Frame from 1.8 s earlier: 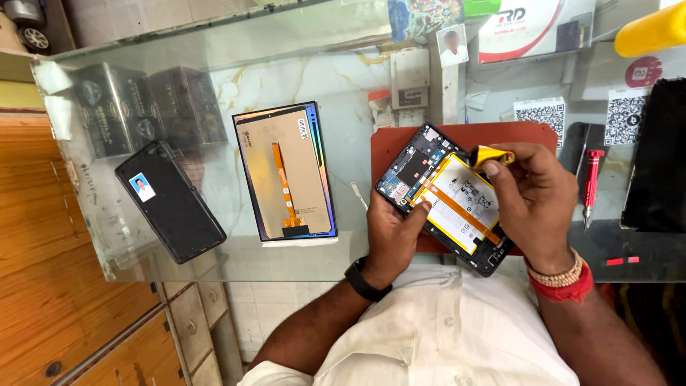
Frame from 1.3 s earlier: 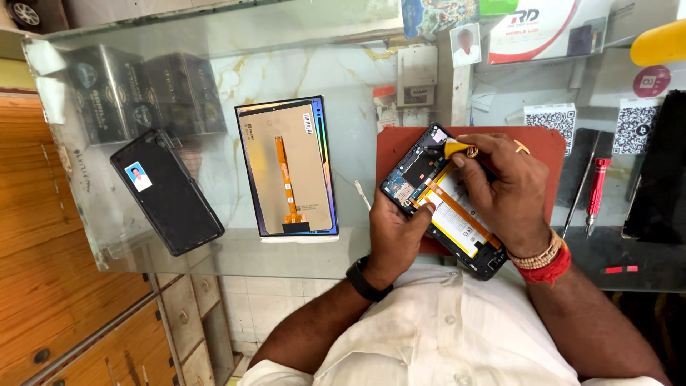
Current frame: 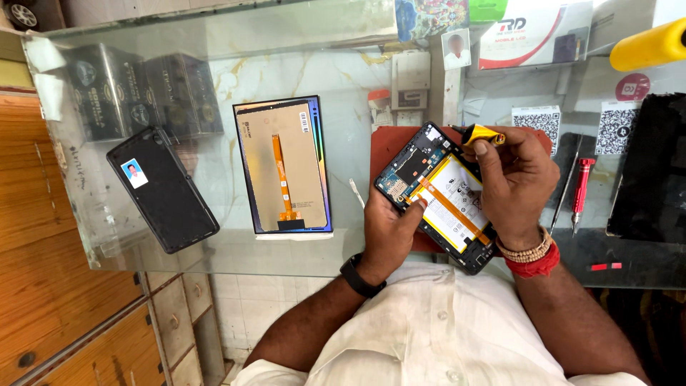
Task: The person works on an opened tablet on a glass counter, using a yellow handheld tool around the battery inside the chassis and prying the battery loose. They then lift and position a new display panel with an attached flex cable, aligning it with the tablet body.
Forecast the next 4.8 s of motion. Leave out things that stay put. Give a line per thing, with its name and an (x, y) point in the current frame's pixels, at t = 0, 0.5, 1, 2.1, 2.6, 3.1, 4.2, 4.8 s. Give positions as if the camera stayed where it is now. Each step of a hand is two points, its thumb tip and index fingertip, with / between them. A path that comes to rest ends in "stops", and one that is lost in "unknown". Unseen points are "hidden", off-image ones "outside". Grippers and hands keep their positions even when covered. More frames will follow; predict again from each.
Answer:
small yellow glue tube with black nozzle: (481, 136) (472, 152) (462, 142) (454, 133) (450, 135) (448, 138) (457, 149) (466, 156)
right hand: (482, 141)/(486, 131) (470, 157)/(478, 142) (461, 150)/(472, 135) (449, 141)/(462, 128) (449, 144)/(456, 130) (447, 145)/(456, 137) (450, 151)/(465, 154) (460, 161)/(473, 164)

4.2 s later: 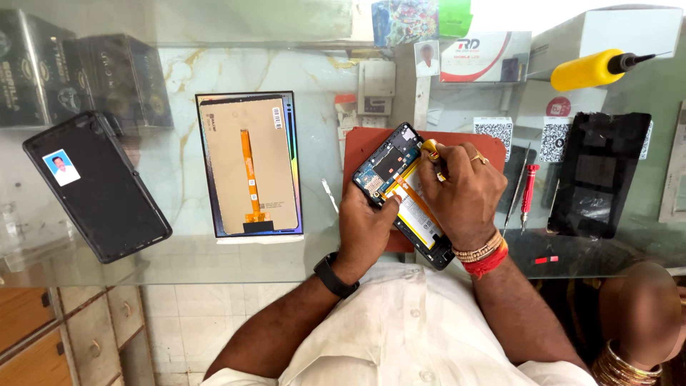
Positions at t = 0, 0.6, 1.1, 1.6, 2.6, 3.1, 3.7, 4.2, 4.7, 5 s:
small yellow glue tube with black nozzle: (430, 149) (437, 157) (440, 164) (446, 172) (456, 183) (461, 190) (467, 198) (471, 205) (475, 212) (477, 216)
right hand: (423, 151)/(437, 155) (432, 162)/(444, 164) (435, 166)/(448, 168) (442, 174)/(453, 177) (453, 186)/(464, 189) (457, 192)/(470, 197) (463, 199)/(475, 205) (467, 206)/(481, 212) (472, 212)/(484, 219) (474, 216)/(486, 222)

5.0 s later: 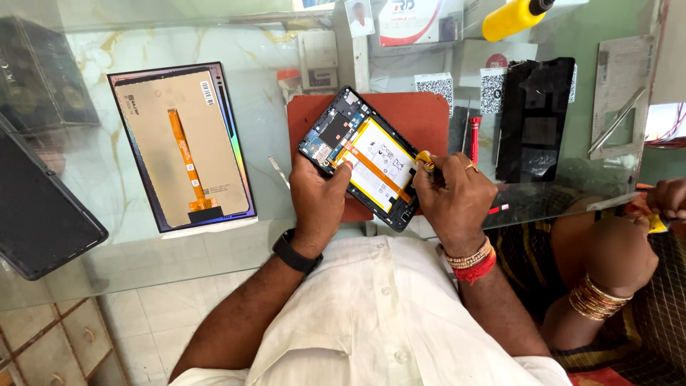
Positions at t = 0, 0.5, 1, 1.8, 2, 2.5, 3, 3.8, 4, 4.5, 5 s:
opened black tablet chassis with battery: (364, 159) (366, 159) (363, 160) (364, 168) (366, 175) (382, 197) (384, 215) (365, 201) (362, 201) (357, 204) (355, 205)
small yellow glue tube with black nozzle: (424, 161) (431, 165) (435, 173) (438, 191) (440, 197) (443, 207) (439, 209) (419, 187) (417, 190) (413, 199) (410, 205)
left hand: (346, 164)/(333, 147) (347, 163)/(335, 145) (345, 165)/(333, 149) (345, 180)/(327, 163) (350, 193)/(333, 174) (362, 216)/(348, 204) (378, 240)/(377, 231) (366, 226)/(363, 218) (364, 227)/(361, 221) stops
right hand: (422, 161)/(433, 166) (428, 166)/(441, 169) (430, 174)/(442, 179) (434, 195)/(445, 198) (435, 199)/(447, 203) (437, 209)/(451, 216) (434, 211)/(445, 218) (416, 185)/(426, 193) (414, 189)/(425, 196) (410, 198)/(420, 206) (406, 206)/(418, 215)

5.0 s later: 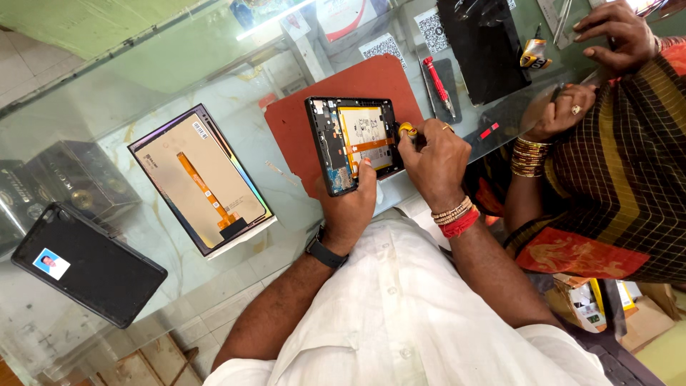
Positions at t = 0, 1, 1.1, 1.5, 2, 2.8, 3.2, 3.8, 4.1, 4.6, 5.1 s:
opened black tablet chassis with battery: (355, 142) (353, 144) (353, 144) (352, 145) (351, 146) (351, 149) (354, 151) (328, 141) (322, 133) (328, 132) (350, 125)
small yellow glue tube with black nozzle: (407, 131) (410, 145) (410, 146) (409, 151) (410, 158) (411, 171) (413, 176) (441, 170) (426, 174) (437, 172) (404, 160)
left hand: (368, 160)/(363, 158) (367, 163)/(363, 157) (367, 162)/(363, 156) (365, 163)/(362, 155) (364, 164)/(360, 158) (365, 167)/(361, 162) (366, 170)/(363, 166) (330, 164)/(317, 150) (316, 157)/(297, 132) (319, 151)/(311, 128) (342, 138)/(335, 118)
right hand: (405, 132)/(418, 136) (406, 148)/(418, 151) (406, 148)/(419, 152) (406, 154)/(419, 158) (406, 160)/(418, 164) (407, 172)/(419, 177) (409, 177)/(422, 180) (445, 169)/(444, 169) (437, 171)/(426, 169) (445, 170)/(437, 167) (405, 169)/(406, 153)

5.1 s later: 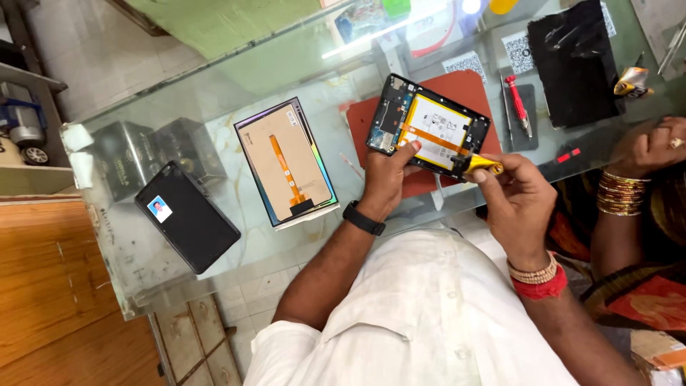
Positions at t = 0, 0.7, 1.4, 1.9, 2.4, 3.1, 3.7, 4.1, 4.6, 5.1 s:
opened black tablet chassis with battery: (429, 128) (424, 113) (433, 103) stops
small yellow glue tube with black nozzle: (480, 164) (395, 122) (391, 111) (390, 114) (390, 115) (389, 121) (390, 124) (391, 127) (395, 130) (400, 134)
left hand: (419, 138)/(416, 121) (396, 135)/(395, 110) (395, 128)/(399, 105) (397, 129)/(400, 108) (398, 129)/(401, 107) (354, 115)/(394, 100) (351, 113)/(393, 98) (358, 112)/(399, 101) stops
right hand: (480, 173)/(483, 157) (398, 122)/(402, 111) (393, 114)/(400, 102) (393, 116)/(400, 106) (392, 119)/(399, 108) (393, 127)/(397, 115) (395, 129)/(398, 117) (396, 131)/(398, 119) (402, 134)/(403, 120) (406, 137)/(408, 127)

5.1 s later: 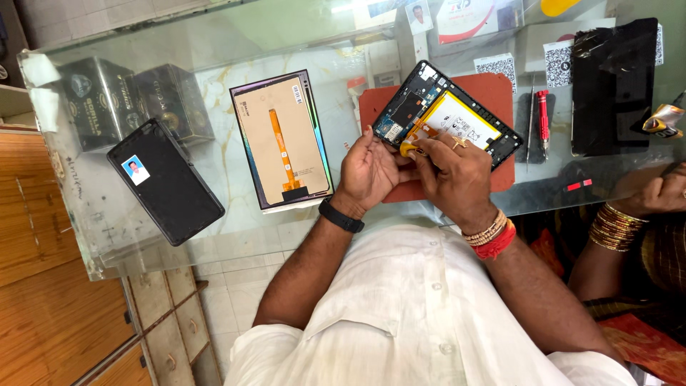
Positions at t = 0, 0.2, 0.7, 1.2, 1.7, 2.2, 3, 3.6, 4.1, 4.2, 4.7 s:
opened black tablet chassis with battery: (447, 124) (447, 125) (448, 125) (450, 127) (451, 126) (453, 127) (459, 123) (463, 127) (463, 127) stops
small yellow glue tube with black nozzle: (408, 149) (411, 151) (418, 156) (424, 164) (431, 166) (440, 172) (458, 176) (466, 183) (471, 186) (472, 188) (477, 192)
left hand: (370, 116)/(418, 113) (370, 116)/(420, 114) (372, 117)/(421, 112) (371, 117)/(417, 110) (373, 118)/(420, 111) (376, 118)/(424, 109) (385, 117)/(429, 106) (389, 120)/(431, 108) stops
right hand: (414, 153)/(419, 144) (417, 156)/(421, 148) (422, 160)/(426, 152) (431, 165)/(433, 159) (439, 169)/(442, 162) (443, 174)/(449, 167) (461, 179)/(467, 172) (470, 185)/(474, 179) (475, 189)/(480, 183) (477, 190)/(480, 184) (482, 194)/(486, 188)

